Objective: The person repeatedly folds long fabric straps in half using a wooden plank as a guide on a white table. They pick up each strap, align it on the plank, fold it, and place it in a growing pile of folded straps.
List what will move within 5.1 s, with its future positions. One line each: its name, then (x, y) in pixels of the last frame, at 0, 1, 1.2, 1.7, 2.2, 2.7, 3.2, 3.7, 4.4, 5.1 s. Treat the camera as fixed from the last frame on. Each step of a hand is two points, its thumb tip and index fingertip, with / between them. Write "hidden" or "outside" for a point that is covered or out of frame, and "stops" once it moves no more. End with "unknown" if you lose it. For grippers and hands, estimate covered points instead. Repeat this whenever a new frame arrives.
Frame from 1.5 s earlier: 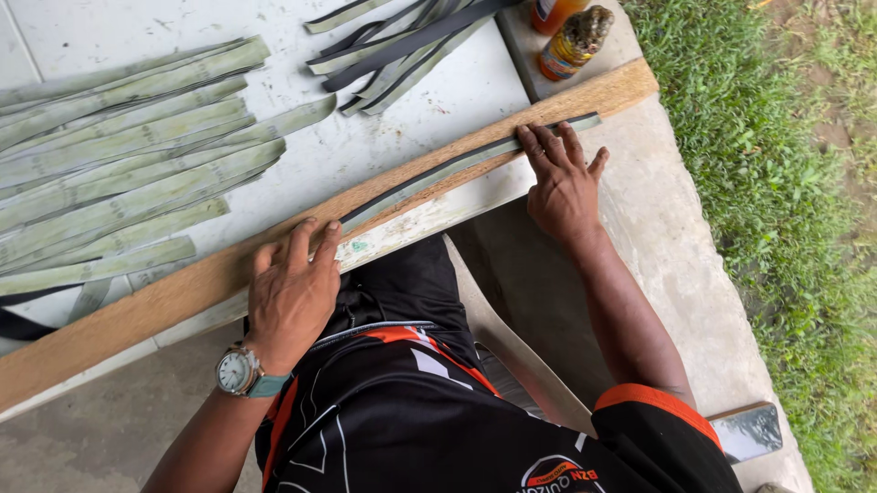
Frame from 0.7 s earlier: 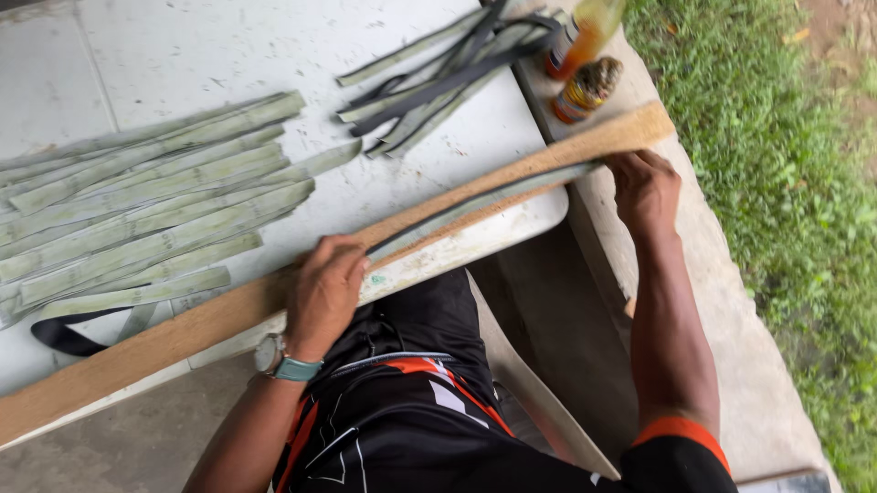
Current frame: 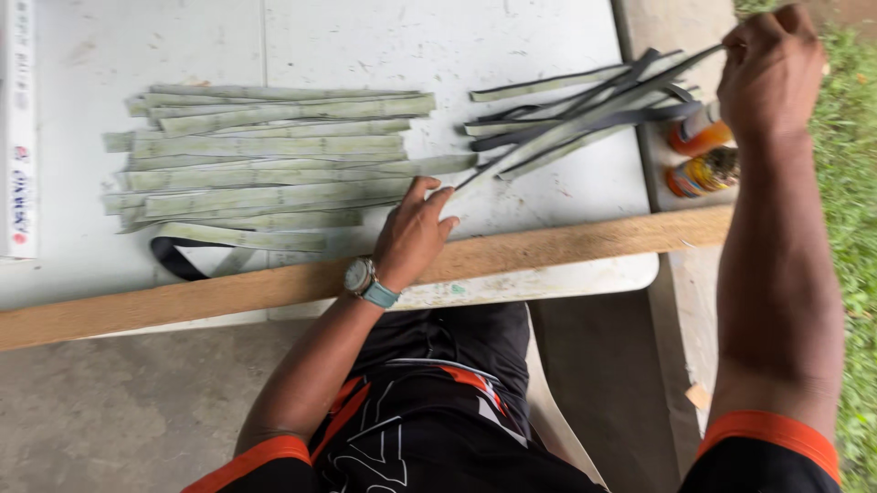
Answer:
green and black fabric strap: (589, 112) (610, 154) stops
green and black fabric strap: (315, 175) (315, 175) (316, 183) (521, 223) (477, 266) (461, 274) (452, 274) (445, 277) (445, 279) (476, 275)
left hand: (453, 222)/(447, 193) (434, 229)/(423, 194) (474, 186)/(458, 120) (432, 249)/(446, 209) (436, 274)/(428, 238) (586, 253)/(601, 249) (582, 262)/(582, 254) (571, 261)/(567, 258) (558, 266)/(552, 266) (542, 270)/(539, 267)
right hand: (747, 53)/(732, 50) (474, 168)/(471, 165) (478, 156)/(483, 147) (695, 190)/(698, 181) (621, 247)/(616, 227) (617, 255)/(614, 248) (616, 259)/(611, 247) (613, 297)/(606, 246) (603, 292)/(593, 249) (585, 302)/(575, 252)

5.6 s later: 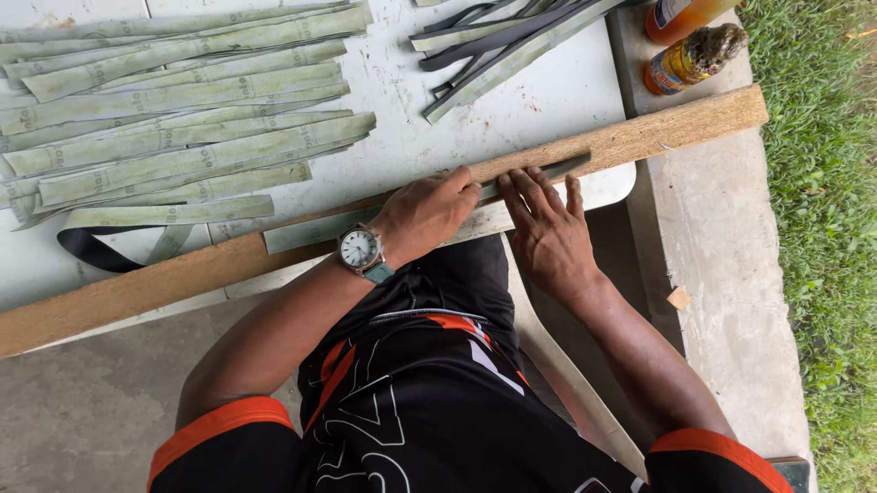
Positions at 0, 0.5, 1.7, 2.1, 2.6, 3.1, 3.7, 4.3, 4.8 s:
green and black fabric strap: (425, 201) (439, 202) (439, 196) (438, 199) (438, 196) (425, 196) (433, 194) (428, 196) (443, 203)
left hand: (469, 199)/(470, 193) (451, 209)/(454, 200) (406, 212)/(411, 202) (385, 218)/(387, 214) (371, 223)/(373, 214) (370, 212)/(362, 219) (371, 207)/(365, 215) (370, 213)/(370, 204) (356, 215)/(362, 206)
right hand: (514, 225)/(501, 174) (511, 229)/(487, 182) (469, 227)/(441, 189) (454, 235)/(422, 193) (439, 231)/(411, 194) (429, 205)/(414, 182) (408, 214)/(407, 207) (402, 227)/(389, 205) (533, 179)/(523, 172)

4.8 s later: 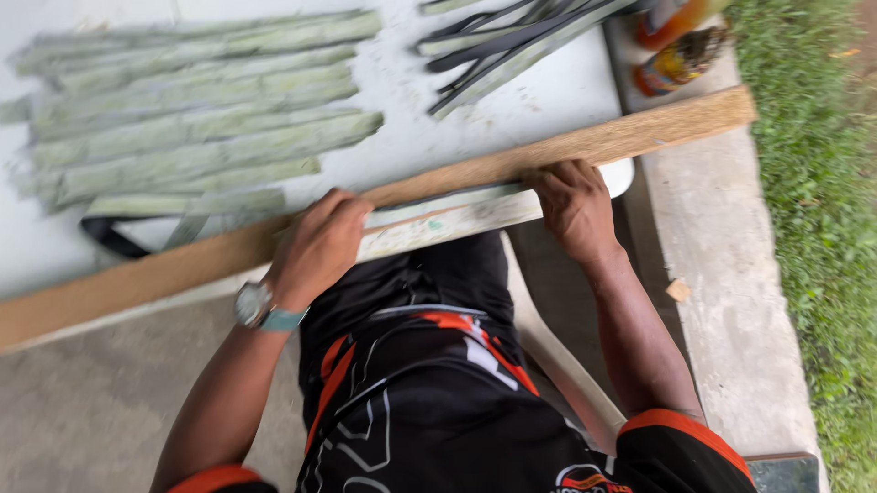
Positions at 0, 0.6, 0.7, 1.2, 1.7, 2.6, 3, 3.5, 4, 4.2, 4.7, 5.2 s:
green and black fabric strap: (445, 204) (541, 181) (543, 182) (553, 174) (561, 171) (559, 173) (564, 172) (570, 166) (550, 165) (546, 168) (537, 173) (530, 174)
left hand: (361, 215)/(367, 207) (492, 191)/(501, 182) (487, 195)/(488, 195) (483, 203)/(484, 195) (475, 205)/(476, 192) (431, 221)/(435, 205) (418, 229)/(426, 214) (409, 235)/(410, 217) (405, 241)/(420, 203) (399, 245)/(412, 207) (401, 249)/(412, 208) (410, 238)/(409, 208)
right hand: (532, 180)/(523, 174) (594, 201)/(581, 156) (572, 213)/(552, 170) (534, 223)/(521, 176) (519, 222)/(508, 176) (493, 237)/(467, 191) (478, 236)/(450, 198) (466, 240)/(441, 198) (493, 217)/(462, 182) (535, 203)/(508, 164) (626, 195)/(606, 145) (663, 182)/(652, 133)

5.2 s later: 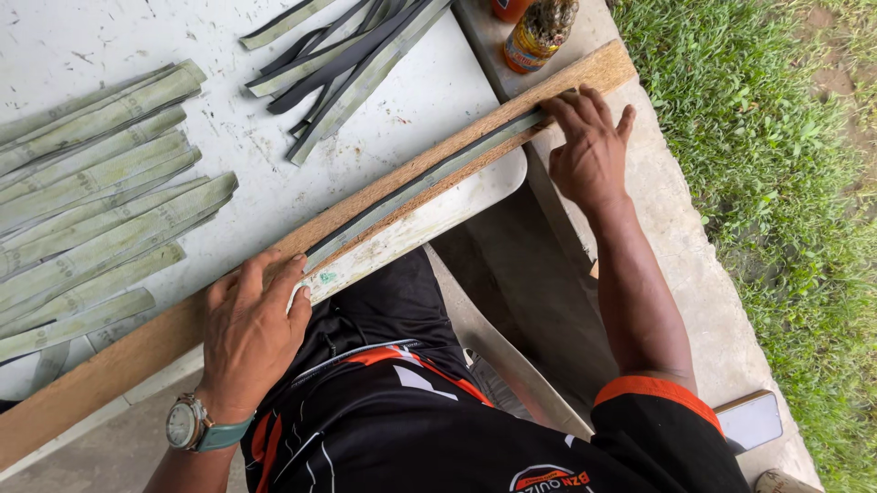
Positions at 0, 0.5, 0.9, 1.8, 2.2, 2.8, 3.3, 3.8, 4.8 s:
green and black fabric strap: (432, 179) (450, 170) (468, 167) (360, 40) (368, 42) stops
green and black fabric strap: (99, 252) (99, 252) (99, 252) (99, 252) (99, 252) (72, 223) (17, 284) (243, 222) (366, 205)
left hand: (306, 293)/(298, 259) (319, 263)/(313, 250) (345, 258)/(343, 251) (221, 195)/(214, 168) (175, 309)/(173, 303) (56, 345)/(89, 355) (126, 223)/(80, 192) (167, 267)/(167, 231) (453, 173)/(449, 144)
right hand: (568, 155)/(543, 107) (591, 103)/(583, 88) (602, 110)/(597, 96) outside outside (205, 168)/(184, 148) (134, 201)/(128, 183) (401, 119)/(399, 106) (509, 146)/(507, 126)

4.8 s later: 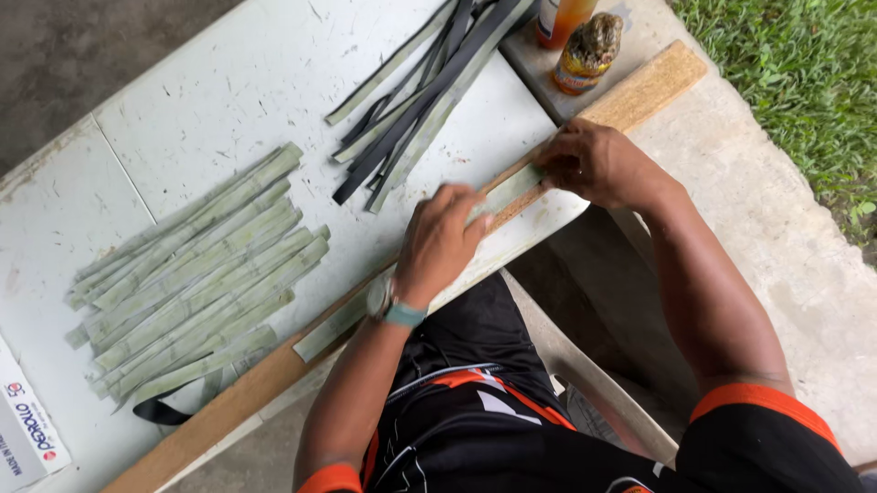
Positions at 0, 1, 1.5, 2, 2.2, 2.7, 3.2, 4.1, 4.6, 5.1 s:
green and black fabric strap: (418, 260) (402, 264) (412, 260) (401, 276) (391, 278) (383, 286) (391, 280) (420, 276) (426, 265) (432, 261)
left hand: (491, 221)/(483, 195) (303, 317)/(289, 309) (272, 340)/(240, 337) (496, 202)/(496, 182) (489, 205)/(497, 188) (493, 210)/(498, 199) (500, 211)/(496, 210) (487, 233)/(487, 225) (471, 244)/(473, 231) (457, 256)/(455, 247)
right hand: (550, 183)/(545, 164) (527, 170)/(516, 165) (532, 169)/(521, 163) (528, 181)/(519, 176) (525, 184)/(516, 179) (521, 194)/(514, 186) (561, 225)/(518, 185) (547, 235)/(508, 203) (526, 245)/(491, 212) (508, 264)/(471, 225)

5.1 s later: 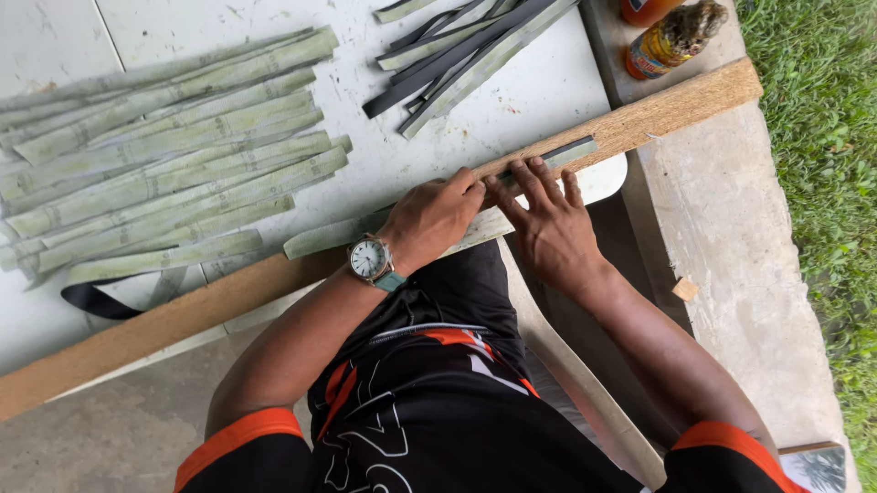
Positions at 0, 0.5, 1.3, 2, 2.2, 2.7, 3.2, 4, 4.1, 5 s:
green and black fabric strap: (438, 200) (439, 195) (439, 204) (443, 192) (446, 192) (445, 186) (459, 190) (512, 154) (551, 151) (571, 142)
left hand: (469, 202)/(468, 191) (434, 207)/(437, 195) (395, 231)/(397, 218) (366, 237)/(369, 220) (359, 238)/(361, 224) (349, 238)/(346, 229) (337, 250)/(352, 228) (362, 212)/(371, 192) (414, 192)/(424, 177) (444, 183)/(451, 166)
right hand: (518, 223)/(495, 171) (495, 222)/(463, 175) (452, 235)/(421, 198) (425, 245)/(398, 209) (420, 244)/(390, 207) (402, 246)/(365, 208) (601, 175)/(579, 129) (657, 95)/(657, 90) (675, 84)/(672, 75) (513, 197)/(498, 162)

